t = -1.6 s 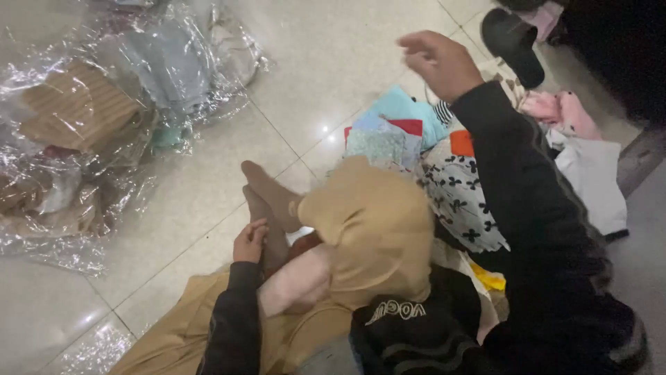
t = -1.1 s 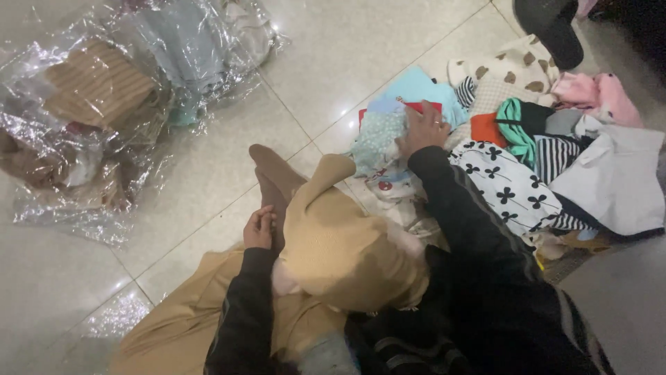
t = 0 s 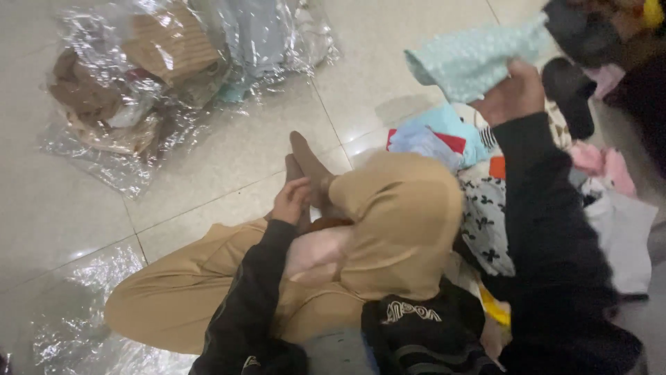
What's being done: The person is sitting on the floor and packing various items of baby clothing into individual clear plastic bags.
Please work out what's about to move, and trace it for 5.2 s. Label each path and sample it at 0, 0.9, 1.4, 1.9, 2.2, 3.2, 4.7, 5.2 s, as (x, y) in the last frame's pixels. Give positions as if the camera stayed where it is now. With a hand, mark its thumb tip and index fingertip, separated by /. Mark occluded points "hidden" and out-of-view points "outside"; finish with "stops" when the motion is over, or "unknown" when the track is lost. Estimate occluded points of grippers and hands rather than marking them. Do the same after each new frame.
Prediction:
mint green dotted baby garment: (473, 57) (214, 196) (244, 182) (203, 174) (230, 193) (257, 190) (284, 175) (284, 175)
clear plastic bag: hidden hidden hidden hidden hidden hidden (106, 268) (247, 169)
left hand: (296, 193)/(300, 187) (248, 188)/(233, 170) (208, 210)/(207, 210) (201, 156)/(230, 153) (231, 193)/(233, 175) (151, 259)/(136, 242) (96, 284)/(98, 287) (222, 167)/(226, 171)
right hand: (477, 101)/(480, 91) (244, 185)/(249, 172) (287, 119)/(288, 110) (225, 180)/(223, 141) (238, 166)/(229, 147) (279, 177)/(271, 163) (216, 252)/(188, 215) (266, 158)/(262, 165)

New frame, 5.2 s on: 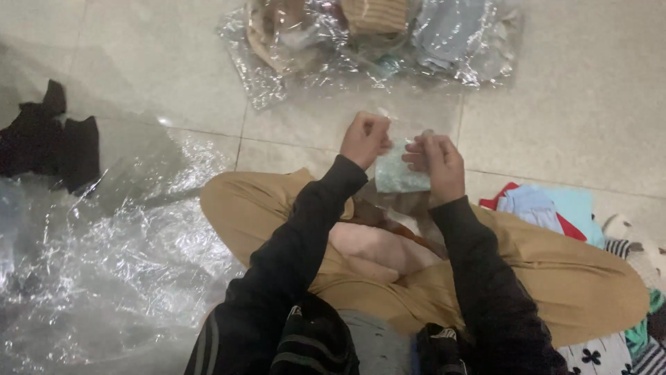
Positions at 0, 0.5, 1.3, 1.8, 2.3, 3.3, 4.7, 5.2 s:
mint green dotted baby garment: (400, 169) (400, 169) (400, 169) (400, 169) (400, 169) (400, 169) (427, 194) (389, 132)
clear plastic bag: (406, 135) (417, 136) (438, 127) (438, 131) (440, 124) (363, 149) (381, 136) (393, 131)
left hand: (387, 122)/(383, 127) (329, 118)/(338, 116) (385, 136)/(392, 134) (401, 154)/(384, 144) (381, 142)/(394, 141) (339, 145)/(343, 128) (419, 156)/(413, 137) (450, 194)/(427, 143)
right hand: (433, 137)/(420, 141) (528, 105)/(519, 108) (408, 169)/(405, 154) (413, 162)/(406, 165) (399, 171)/(400, 150) (456, 126)/(463, 106) (433, 192)/(435, 181) (419, 198)/(418, 188)

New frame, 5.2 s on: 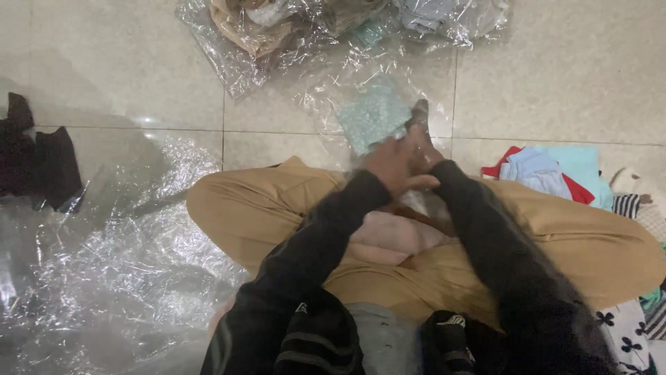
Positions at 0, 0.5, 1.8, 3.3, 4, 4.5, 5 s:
mint green dotted baby garment: (373, 115) (369, 117) (408, 131) (411, 155) outside (425, 4) (425, 4)
clear plastic bag: (375, 115) (386, 130) (421, 134) (418, 158) outside (429, 9) (429, 9)
left hand: (441, 178)/(413, 124) (363, 196)/(368, 162) (346, 121)/(360, 104) (385, 148)/(366, 148) (440, 25)/outside (412, 169)/(413, 151) (382, 173)/(386, 171)
right hand: (410, 181)/(409, 170) (440, 115)/(458, 106) (484, 144)/(488, 152) (469, 135)/(466, 136) outside (539, 169)/(544, 155) (517, 180)/(541, 166)

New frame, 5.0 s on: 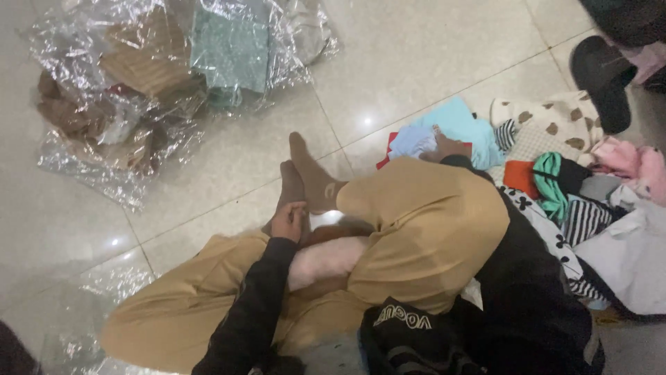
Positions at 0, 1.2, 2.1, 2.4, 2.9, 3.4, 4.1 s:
light blue baby pants: (414, 143) (406, 92) (330, 148) (318, 174) (306, 177) (290, 185) (302, 146)
white baby garment with red cuffs: (387, 154) (333, 143) (407, 143) stops
left hand: (298, 209)/(303, 204) (364, 146)/(319, 99) (291, 165)/(290, 155) (291, 195)/(277, 192) (296, 173)/(297, 173) (295, 188)/(288, 175) (223, 203)/(229, 192)
right hand: (421, 151)/(436, 128) (421, 66)/(409, 57) (334, 171)/(352, 149) (331, 147)/(335, 128) (304, 151)/(316, 152) (272, 185)/(291, 165) (344, 92)/(350, 91)

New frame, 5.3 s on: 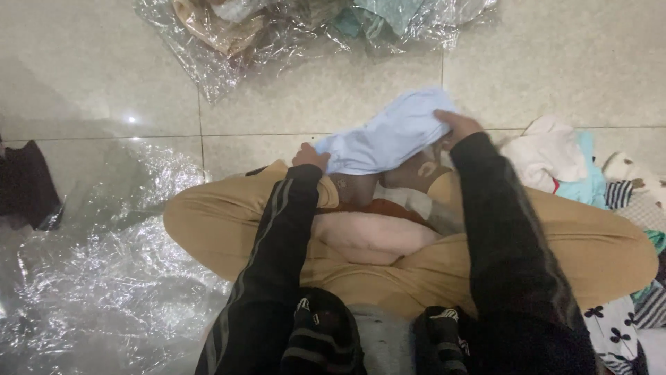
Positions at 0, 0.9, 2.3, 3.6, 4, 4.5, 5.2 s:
light blue baby pants: (385, 135) (398, 123) (391, 141) (399, 149) stops
clear plastic bag: hidden hidden hidden (119, 267) (241, 235) (270, 190) (432, 100)
left hand: (328, 152)/(309, 151) (359, 119)/(346, 107) (231, 162)/(209, 136) (152, 259)/(156, 258) (304, 213)/(298, 213) (288, 327)/(305, 295) (332, 116)/(341, 112)
right hand: (433, 112)/(445, 116) (452, 115)/(447, 93) (398, 144)/(391, 128) (271, 178)/(266, 151) (207, 200)/(217, 148) (315, 84)/(309, 88) (528, 73)/(606, 18)

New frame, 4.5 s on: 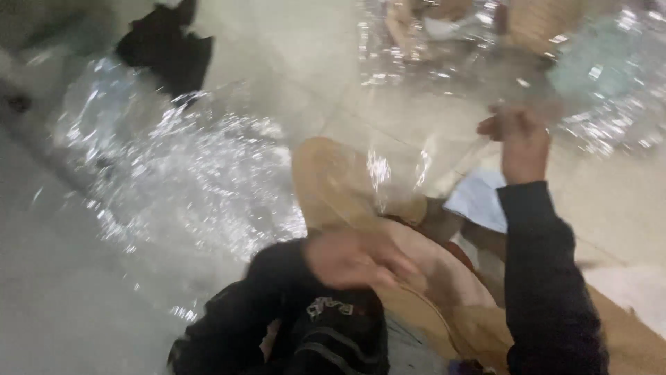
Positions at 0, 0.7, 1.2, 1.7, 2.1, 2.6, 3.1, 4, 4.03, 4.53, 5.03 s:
light blue baby pants: (479, 200) (479, 200) (479, 200) (479, 200) (479, 200) (479, 200) (479, 200) (507, 209) (506, 210) (623, 214) (585, 283)
clear plastic bag: (421, 172) (586, 179) (552, 188) (571, 186) (572, 185) (567, 189) (514, 204) (480, 190) (480, 192) (529, 185) (520, 176)
left hand: (388, 286)/(408, 271) (489, 145)/(489, 146) (514, 177)/(512, 169) (525, 191)/(523, 155) (573, 247)/(573, 205) (524, 201)/(540, 188) (471, 195)/(472, 179) (439, 150)/(468, 135) (440, 151)/(468, 136) (498, 197)/(513, 174) (558, 220)/(569, 200)
right hand: (505, 110)/(493, 112) outside (506, 237)/(543, 203) (591, 220)/(563, 215) (589, 237)/(569, 213) (491, 253)/(525, 208) (542, 226)/(538, 209) (485, 239)/(498, 194) (487, 234)/(498, 192) (621, 221)/(628, 213) (591, 282)/(591, 281)

